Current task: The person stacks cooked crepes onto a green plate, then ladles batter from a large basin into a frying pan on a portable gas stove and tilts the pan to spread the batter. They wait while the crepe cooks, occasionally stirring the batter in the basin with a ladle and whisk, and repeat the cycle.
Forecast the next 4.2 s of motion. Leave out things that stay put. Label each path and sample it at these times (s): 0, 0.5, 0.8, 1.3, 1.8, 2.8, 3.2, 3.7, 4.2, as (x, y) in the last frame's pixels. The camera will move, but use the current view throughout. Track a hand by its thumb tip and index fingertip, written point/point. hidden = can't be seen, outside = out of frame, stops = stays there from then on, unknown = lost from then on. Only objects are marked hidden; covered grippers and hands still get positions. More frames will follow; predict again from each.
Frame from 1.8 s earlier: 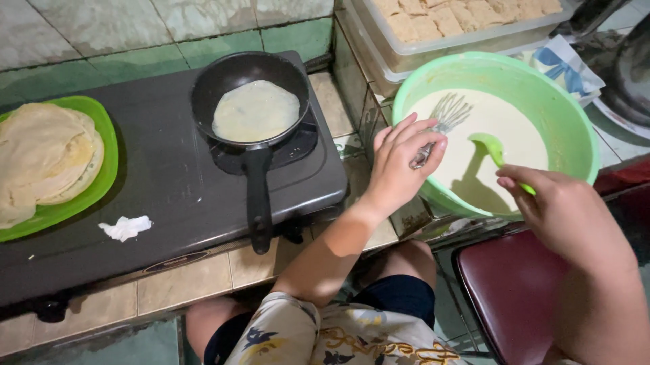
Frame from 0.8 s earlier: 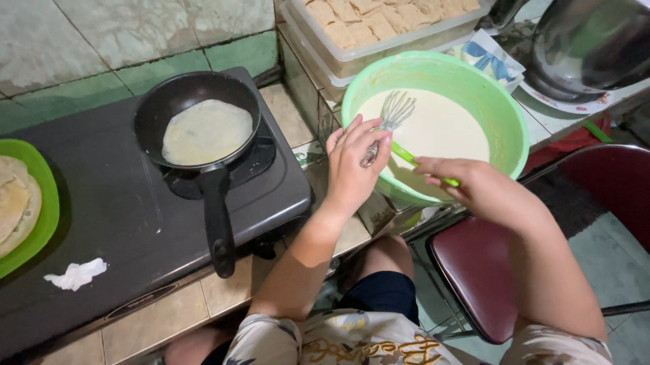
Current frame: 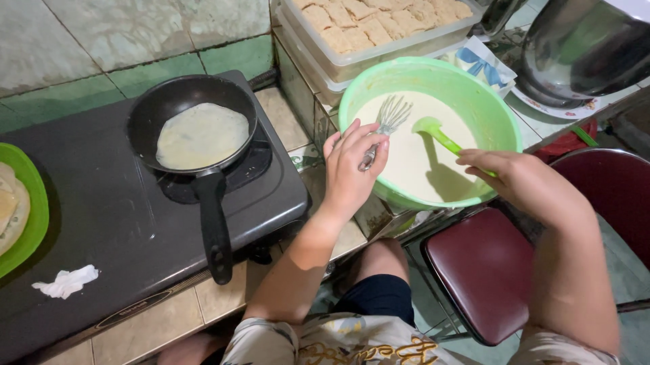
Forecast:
green plastic ladle: (451, 145) (467, 148) (484, 174) (453, 200) (461, 155) (442, 179) (446, 151) (434, 170) (432, 168)
metal wire whisk: (382, 133) (381, 133) (380, 133) (382, 133) (379, 130) (378, 131) (378, 131) (380, 132) (385, 147)
left hand: (386, 147)/(384, 141) (386, 147)/(383, 140) (386, 147)/(383, 140) (386, 147)/(384, 140) (386, 144)/(383, 137) (387, 145)/(383, 137) (387, 145)/(383, 136) (389, 144)/(385, 136) (412, 166)/(392, 136)
right hand: (477, 176)/(463, 159) (478, 170)/(467, 154) (496, 194)/(491, 177) (480, 218)/(468, 204) (475, 175)/(473, 158) (455, 209)/(453, 191) (454, 179)/(453, 166) (444, 193)/(442, 181) (430, 190)/(429, 156)

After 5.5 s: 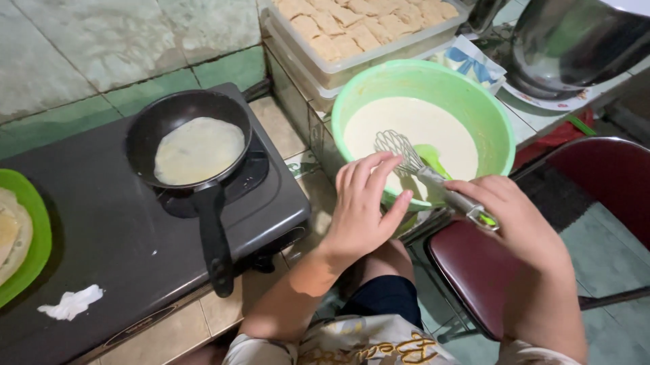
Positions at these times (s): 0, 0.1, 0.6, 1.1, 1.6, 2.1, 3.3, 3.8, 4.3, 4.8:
green plastic ladle: (447, 176) (447, 176) (487, 217) (475, 220) (476, 219) (482, 214) (419, 190) stops
metal wire whisk: (432, 178) (433, 181) (438, 196) (435, 204) (438, 206) (448, 208) (439, 202) stops
left hand: (412, 198)/(400, 157) (422, 207)/(417, 165) (434, 215)/(448, 173) (434, 225)/(447, 182) (439, 228)/(453, 185) (451, 233)/(461, 187) (437, 249)/(444, 191) (387, 252)/(387, 223) (169, 237)/(147, 219) (217, 217)/(243, 220)
right hand: (466, 223)/(446, 183) (464, 220)/(452, 182) (460, 223)/(451, 184) (468, 234)/(452, 192) (465, 237)/(454, 202) (492, 247)/(469, 201) (497, 242)/(523, 215) (394, 249)/(397, 245) (287, 242)/(270, 218) (250, 268)/(210, 234)

